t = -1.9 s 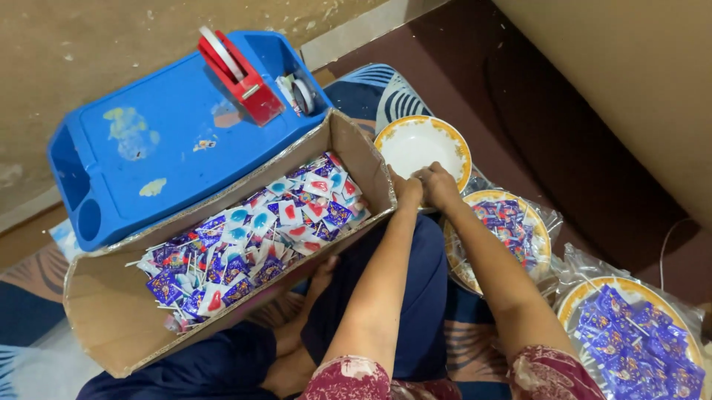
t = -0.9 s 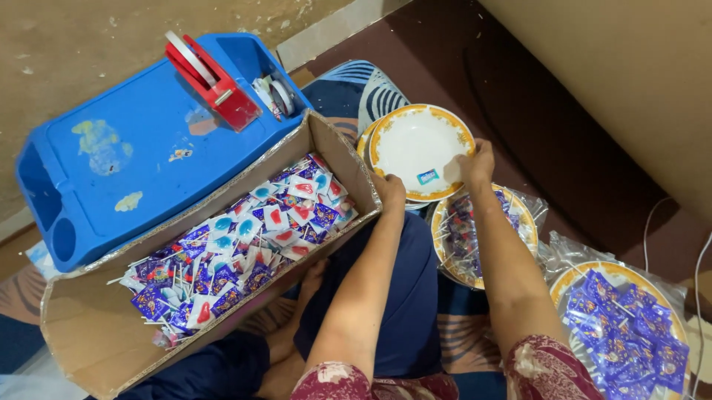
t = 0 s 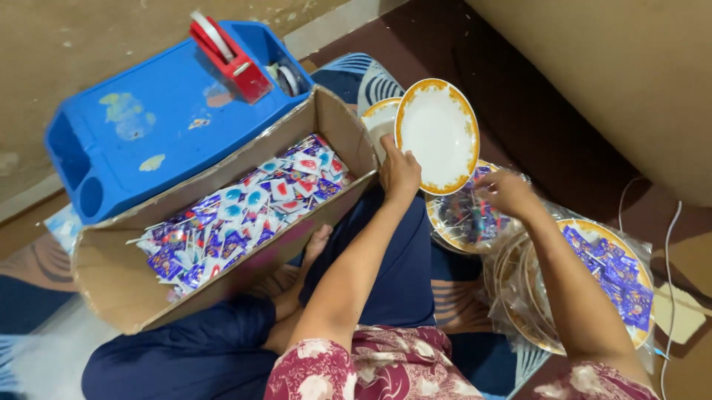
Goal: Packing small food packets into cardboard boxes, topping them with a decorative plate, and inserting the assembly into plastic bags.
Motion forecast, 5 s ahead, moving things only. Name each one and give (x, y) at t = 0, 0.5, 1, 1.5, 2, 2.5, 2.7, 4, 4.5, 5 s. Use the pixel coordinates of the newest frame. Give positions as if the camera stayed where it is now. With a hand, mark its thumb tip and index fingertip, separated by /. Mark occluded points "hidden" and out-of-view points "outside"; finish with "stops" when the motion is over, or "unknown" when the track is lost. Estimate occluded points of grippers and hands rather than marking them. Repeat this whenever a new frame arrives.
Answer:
white plate with orange rim: (437, 136) (322, 112) (219, 135) (210, 144) (216, 131) stops
clear plastic bag: hidden outside outside outside outside outside outside (117, 188) (159, 159) (172, 145)
left hand: (407, 155)/(395, 139) (256, 155)/(234, 134) (180, 176)/(156, 166) (147, 182)/(112, 175) (109, 382)/(61, 397) outside outside (83, 199)/(77, 192) (104, 158)/(117, 166) (202, 215)/(158, 210)
right hand: (481, 195)/(476, 188) (375, 137)/(382, 100) (254, 136)/(267, 116) (218, 148)/(217, 117) (44, 337)/(40, 337) (77, 327)/(79, 327) (68, 324)/(46, 334) (223, 69)/(206, 44) (263, 175)/(265, 170) (273, 162)/(288, 172)

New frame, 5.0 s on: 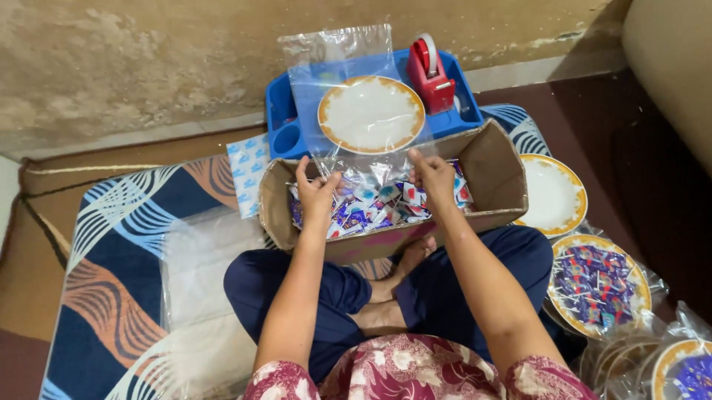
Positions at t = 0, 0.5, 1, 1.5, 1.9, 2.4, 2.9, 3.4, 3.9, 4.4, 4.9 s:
white plate with orange rim: (370, 114) (370, 114) (370, 114) (370, 114) (370, 114) (370, 114) (370, 114) (370, 114) (381, 130) (410, 233) (379, 213)
clear plastic bag: (356, 109) (361, 129) (361, 133) (359, 138) (363, 133) (356, 123) (358, 121) (357, 110) (350, 108) (359, 117) (355, 113)
left hand: (338, 175)/(304, 160) (320, 166)/(317, 158) (344, 202)/(334, 176) (341, 197)/(333, 189) (337, 203)/(330, 180) (318, 186)/(322, 180) (315, 171)/(316, 168) (299, 137)/(303, 134) (301, 128)/(301, 124) (312, 137)/(314, 134) (313, 156)/(317, 150)
right hand: (412, 153)/(417, 166) (411, 177)/(413, 161) (414, 172)/(423, 156) (409, 181)/(411, 164) (403, 191)/(419, 150) (417, 163)/(416, 156) (419, 148)/(419, 144) (437, 147)/(431, 141) (410, 145)/(416, 143) (462, 212)/(463, 185) (430, 190)/(436, 160)

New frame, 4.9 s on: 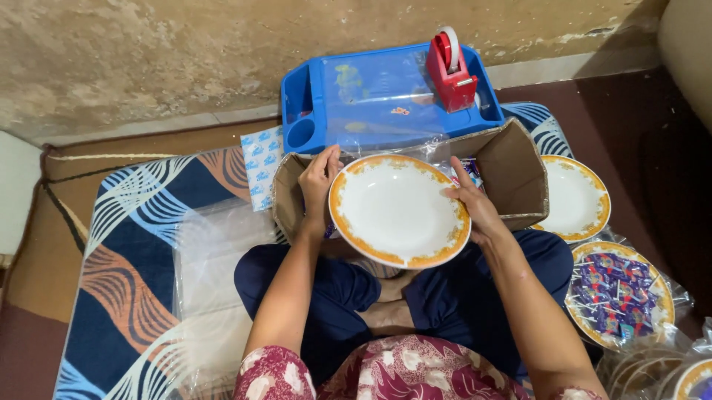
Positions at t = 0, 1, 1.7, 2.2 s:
white plate with orange rim: (399, 211) (383, 98) (380, 109) (387, 115)
clear plastic bag: (380, 109) (378, 90) (376, 84) (382, 94)
left hand: (336, 152)/(340, 147) (320, 111)/(312, 88) (332, 117)/(324, 111) (342, 196)/(346, 197)
right hand: (453, 190)/(460, 159) (434, 115)/(454, 91) (416, 117)/(441, 99) (433, 179)/(436, 179)

